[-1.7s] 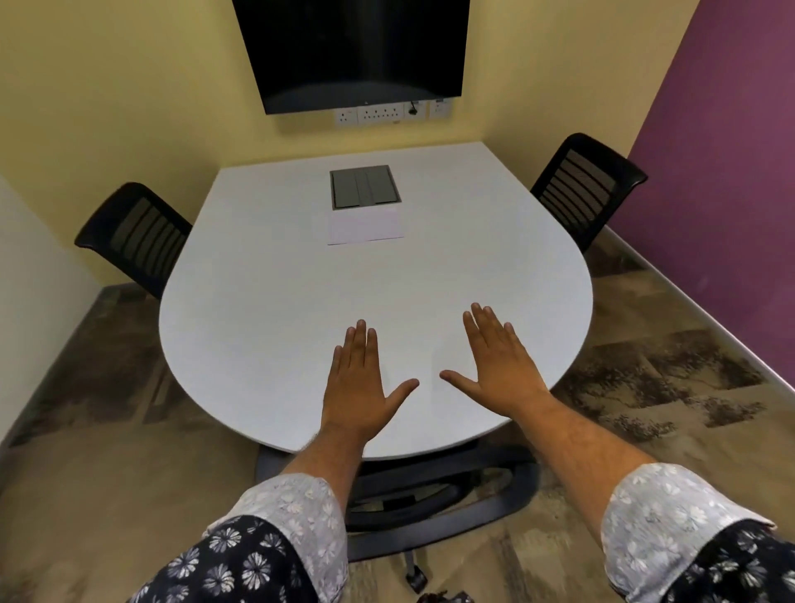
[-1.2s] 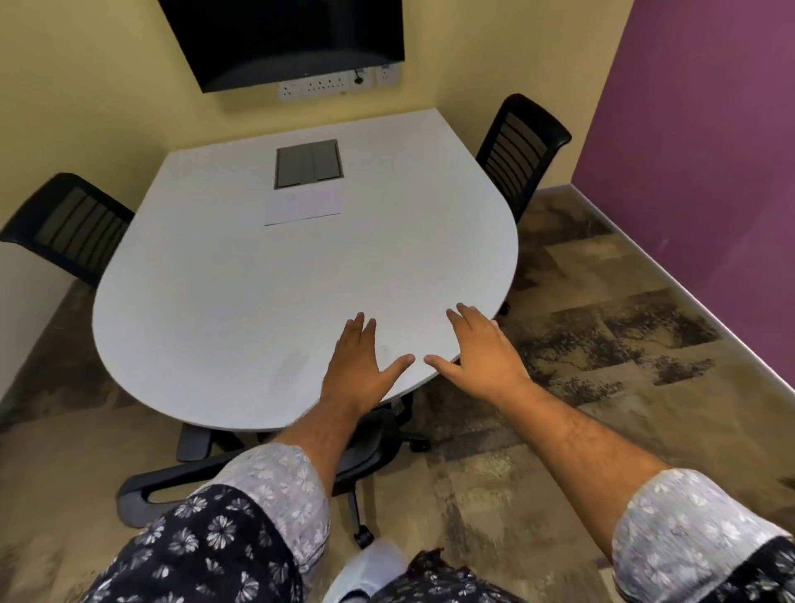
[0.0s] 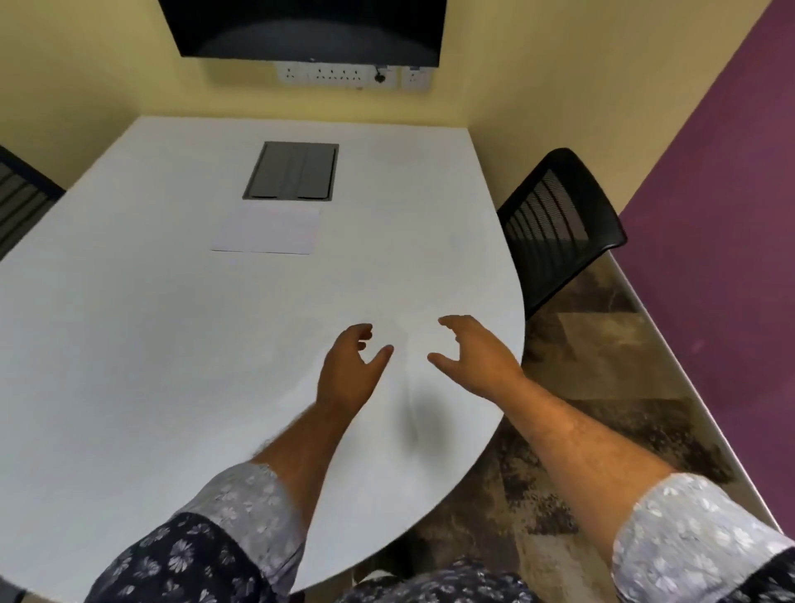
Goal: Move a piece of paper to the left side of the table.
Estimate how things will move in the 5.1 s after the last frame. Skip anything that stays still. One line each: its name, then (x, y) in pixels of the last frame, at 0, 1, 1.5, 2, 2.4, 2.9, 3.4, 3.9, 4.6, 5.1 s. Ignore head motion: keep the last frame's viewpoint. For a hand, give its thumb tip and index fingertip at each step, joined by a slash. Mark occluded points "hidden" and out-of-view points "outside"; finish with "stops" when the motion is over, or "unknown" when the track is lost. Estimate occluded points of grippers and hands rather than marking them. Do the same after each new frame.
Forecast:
white sheet of paper: (267, 229) (267, 229) (267, 229) (267, 229) (274, 232) (278, 228) (292, 211) (330, 227) (306, 343) (230, 415)
left hand: (391, 349)/(371, 329) (334, 257)/(315, 260) (338, 254)/(314, 250) (341, 273)/(311, 255) (340, 268)/(310, 250) (339, 271)/(309, 251) (342, 263)/(313, 251) (327, 248)/(329, 255) (266, 353)/(250, 332) (194, 488)/(176, 497)
right hand: (429, 356)/(443, 319) (347, 239)/(345, 235) (337, 224)/(335, 222) (319, 211)/(321, 206) (319, 208)/(319, 208) (316, 195)/(316, 199) (325, 181)/(321, 183) (358, 205)/(349, 208) (319, 294)/(318, 300) (265, 394)/(265, 393)

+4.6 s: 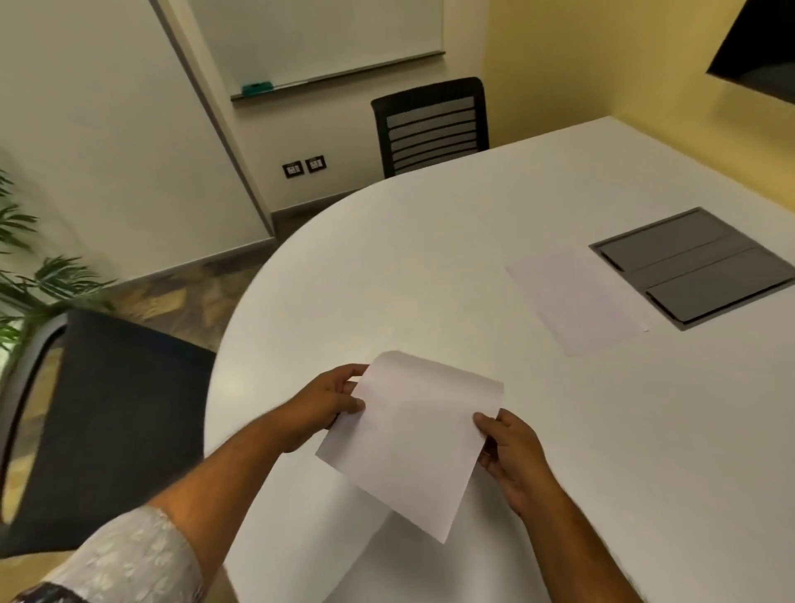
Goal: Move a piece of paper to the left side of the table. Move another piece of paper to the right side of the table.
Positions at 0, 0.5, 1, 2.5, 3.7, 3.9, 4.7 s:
white sheet of paper: (415, 435) (331, 401) (320, 405) (316, 381) stops
left hand: (361, 406)/(378, 375) (243, 417)/(248, 404) (237, 449)/(234, 426) (250, 448)/(257, 393) (383, 429)/(374, 396) (445, 422)/(430, 389) (594, 398)/(573, 377)
right hand: (477, 417)/(473, 419) (348, 422)/(354, 420) (320, 440)/(335, 440) (326, 441)/(350, 406) (443, 436)/(474, 428) (497, 432)/(522, 421) (636, 386)/(639, 384)

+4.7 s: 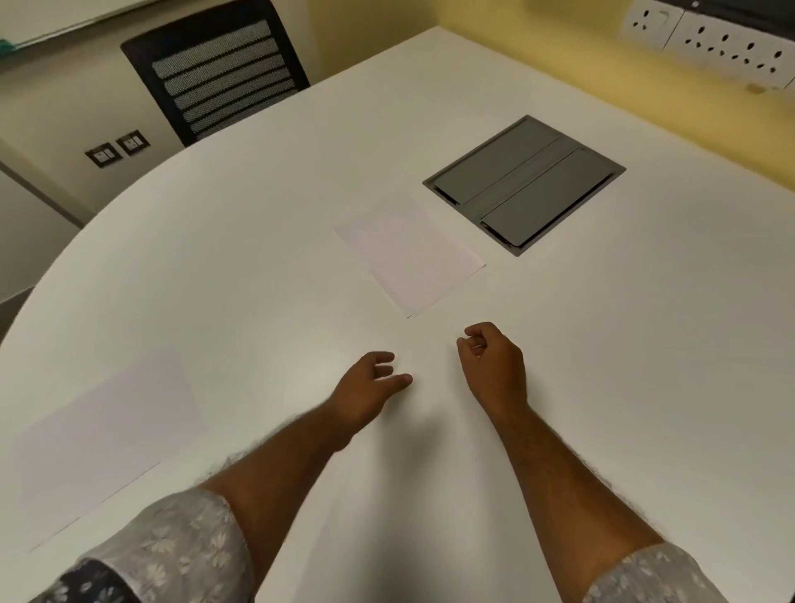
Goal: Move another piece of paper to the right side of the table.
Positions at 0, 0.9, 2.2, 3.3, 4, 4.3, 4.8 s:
white sheet of paper: (409, 252) (409, 252) (389, 310) outside (617, 568) (628, 570) (608, 487)
left hand: (411, 372)/(395, 350) (403, 385)/(404, 313) (352, 361)/(378, 347) outside outside (575, 597)/(513, 575) (563, 517)/(548, 494)
right hand: (462, 339)/(467, 334) (474, 268)/(481, 262) (542, 338)/(536, 324) outside outside outside (740, 518)/(753, 544)

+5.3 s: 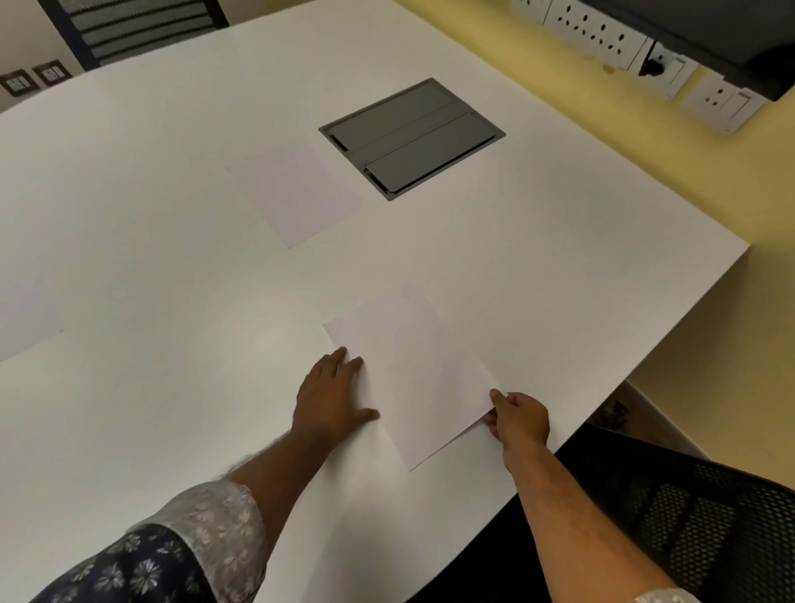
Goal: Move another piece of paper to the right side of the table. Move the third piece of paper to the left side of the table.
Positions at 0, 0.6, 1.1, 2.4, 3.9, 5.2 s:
left hand: (379, 411)/(355, 357) (390, 412)/(357, 347) (388, 413)/(356, 347) (267, 583)/(249, 521) outside outside
right hand: (496, 396)/(494, 407) (454, 417)/(484, 387) (454, 417)/(485, 386) (392, 544)/(416, 496) outside outside

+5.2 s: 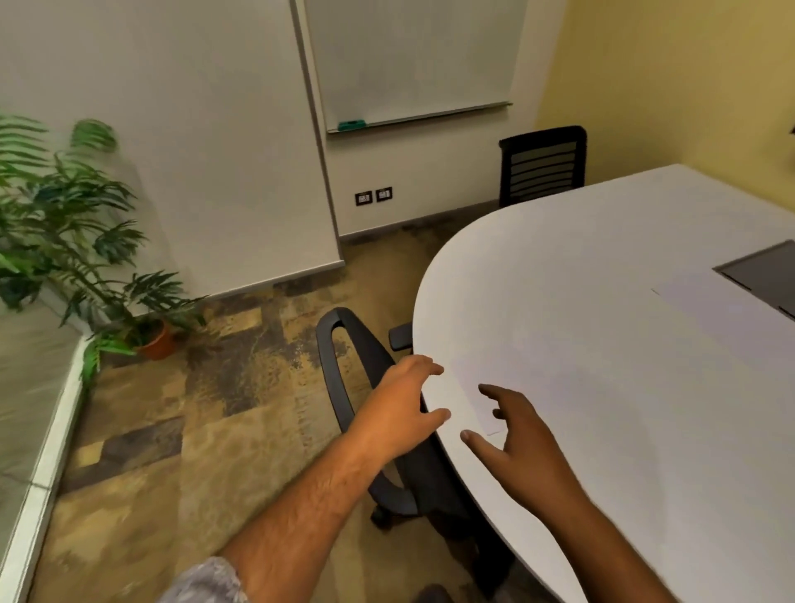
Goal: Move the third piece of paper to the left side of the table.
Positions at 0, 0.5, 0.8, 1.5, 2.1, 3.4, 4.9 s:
left hand: (449, 408)/(441, 363) (406, 333)/(407, 306) (396, 317)/(400, 302) (365, 267)/(373, 257) (447, 235)/(465, 222) (576, 230)/(590, 232) (655, 271)/(663, 275)
right hand: (463, 428)/(483, 383) (422, 358)/(441, 329) (408, 342)/(436, 325) (393, 300)/(426, 309) (463, 271)/(492, 289) (566, 233)/(587, 251) (662, 288)/(658, 292)

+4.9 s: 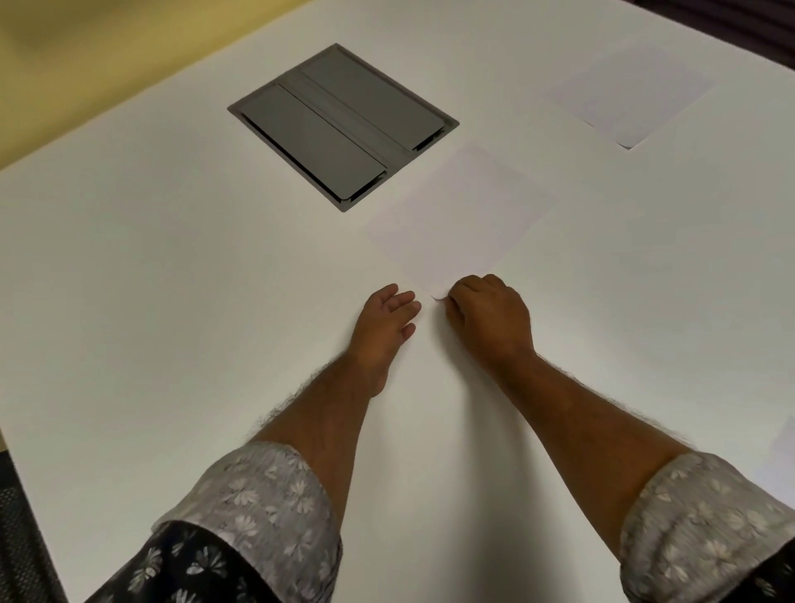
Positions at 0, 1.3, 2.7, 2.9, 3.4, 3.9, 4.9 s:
white sheet of paper: (457, 218) (407, 380) (211, 513) (202, 497) (188, 484) (180, 486) (180, 486)
left hand: (417, 306)/(401, 289) (342, 436)/(331, 396) outside outside outside (154, 567)/(117, 522) (135, 593)/(95, 546)
right hand: (461, 296)/(462, 303) (511, 320)/(508, 303) (333, 453)/(340, 457) (319, 426)/(322, 429) (317, 412)/(327, 422) (313, 469)/(319, 426) (297, 490)/(302, 441)

